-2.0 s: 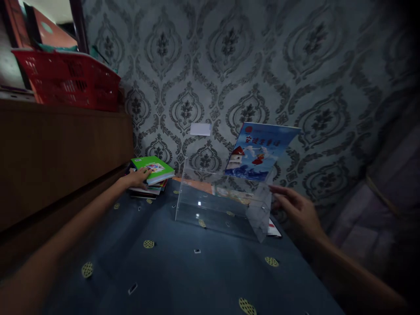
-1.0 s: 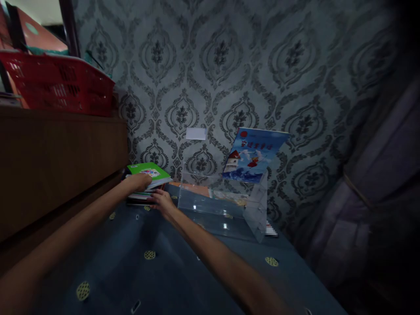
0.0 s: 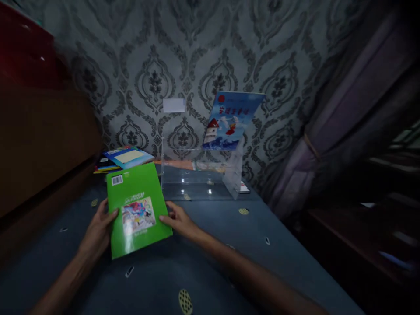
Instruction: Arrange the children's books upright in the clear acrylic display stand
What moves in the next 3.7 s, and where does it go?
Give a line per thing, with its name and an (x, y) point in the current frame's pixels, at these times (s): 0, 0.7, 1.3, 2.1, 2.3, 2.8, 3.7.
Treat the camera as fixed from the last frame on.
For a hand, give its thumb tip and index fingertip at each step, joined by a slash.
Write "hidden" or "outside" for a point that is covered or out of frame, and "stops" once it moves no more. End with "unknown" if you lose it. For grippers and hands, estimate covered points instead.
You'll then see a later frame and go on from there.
green Journey to the West book: (138, 210) (205, 243) (204, 245) (206, 239) stops
left hand: (124, 210)/(117, 197) (178, 228)/(176, 221) (185, 220)/(185, 209) (241, 287)/(248, 255) outside/(266, 282) (196, 228)/(195, 208) (202, 292)/(207, 246)
right hand: (159, 220)/(157, 210) (226, 246)/(224, 241) (204, 211)/(197, 203) (211, 208)/(203, 200) (208, 212)/(202, 202) (207, 215)/(202, 203) (199, 238)/(189, 226)

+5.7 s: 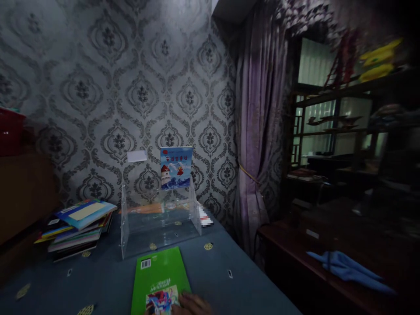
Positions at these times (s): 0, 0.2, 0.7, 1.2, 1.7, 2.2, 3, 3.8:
green Journey to the West book: hidden (164, 290) (162, 240) (171, 276) (173, 286) (173, 279) stops

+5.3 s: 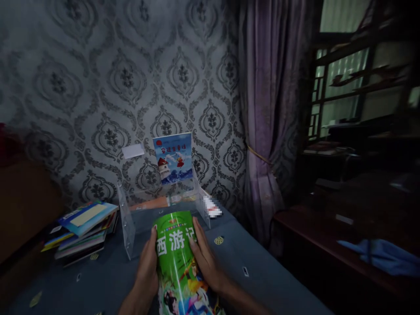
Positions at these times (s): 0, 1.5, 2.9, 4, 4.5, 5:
green Journey to the West book: (180, 267) (186, 253) (177, 143) (184, 128) (221, 108) (186, 151)
left hand: (159, 228)/(166, 229) (165, 263)/(166, 268) (160, 157)/(157, 142) (158, 131)/(157, 130) (165, 157)/(164, 160) (159, 156)/(160, 160)
right hand: (190, 239)/(193, 219) (209, 247)/(201, 251) (191, 143)/(189, 139) (202, 129)/(200, 130) (236, 117)/(233, 121) (201, 148)/(200, 150)

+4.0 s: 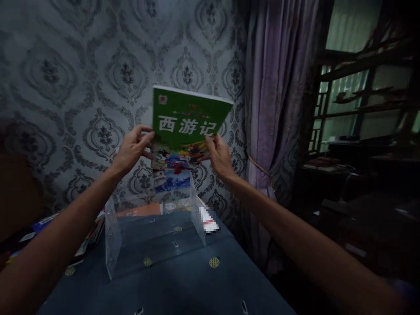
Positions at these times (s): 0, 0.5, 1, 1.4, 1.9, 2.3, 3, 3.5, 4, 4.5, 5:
green Journey to the West book: (186, 133) (230, 114) (186, 158) (175, 164) (176, 171) (174, 184) (176, 184) (176, 184) (179, 183) (176, 185) (174, 185)
blue book with a cream text panel: (68, 223) (68, 223) (68, 223) (68, 223) (68, 223) (68, 223) (68, 223) (68, 223) (68, 223) (63, 223) (43, 250)
left hand: (155, 134)/(154, 133) (161, 163)/(160, 165) (156, 161)/(156, 164) (156, 165)/(155, 167) (158, 169)/(158, 170) (155, 177)/(154, 176) (159, 175)/(157, 174) (159, 175)/(157, 174) (144, 185)/(138, 173) (62, 240)/(66, 227) (24, 285)/(47, 257)
right hand: (206, 136)/(203, 137) (248, 126)/(243, 130) (203, 157)/(201, 158) (191, 162)/(190, 164) (191, 166)/(193, 172) (190, 174)/(191, 176) (189, 168)/(186, 167) (189, 167)/(185, 166) (190, 168)/(188, 167) (182, 190)/(187, 181) (81, 260)/(89, 262)

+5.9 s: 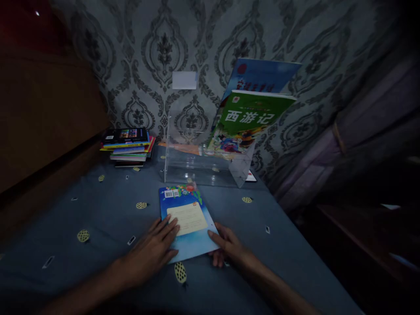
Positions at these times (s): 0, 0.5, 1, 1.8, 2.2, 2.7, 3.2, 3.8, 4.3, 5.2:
left hand: (174, 253)/(182, 229) (171, 203)/(173, 188) (175, 204)/(175, 189) (221, 298)/(231, 253) (217, 273)/(225, 240) (174, 206)/(175, 190) (177, 206)/(175, 190) (190, 202)/(187, 187) (206, 205)/(208, 193) (185, 204)/(183, 190)
right hand: (204, 231)/(205, 236) (174, 206)/(168, 193) (199, 195)/(192, 186) (197, 195)/(192, 186) (199, 195)/(193, 186) (173, 200)/(175, 187) (192, 206)/(195, 190) (201, 245)/(203, 219) (201, 245)/(202, 220) (195, 197)/(194, 187)

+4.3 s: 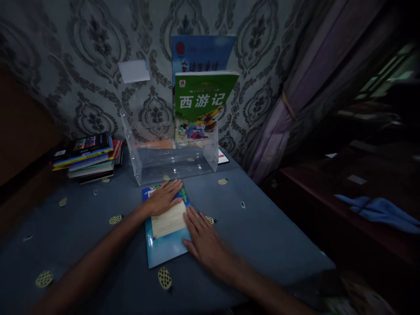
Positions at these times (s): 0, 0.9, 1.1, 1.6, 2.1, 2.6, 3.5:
blue book with a cream text panel: (169, 222) (169, 222) (169, 222) (169, 222) (169, 222) (169, 226) (171, 233)
left hand: (182, 199)/(183, 186) (162, 204)/(158, 190) (162, 204)/(157, 190) (165, 209)/(159, 193) (185, 276)/(177, 227) (175, 273)/(175, 237) (143, 288)/(157, 265)
right hand: (182, 240)/(180, 215) (171, 194)/(170, 183) (173, 201)/(173, 188) (179, 221)/(178, 201) (181, 228)/(179, 206) (180, 268)/(182, 228) (189, 226)/(183, 217)

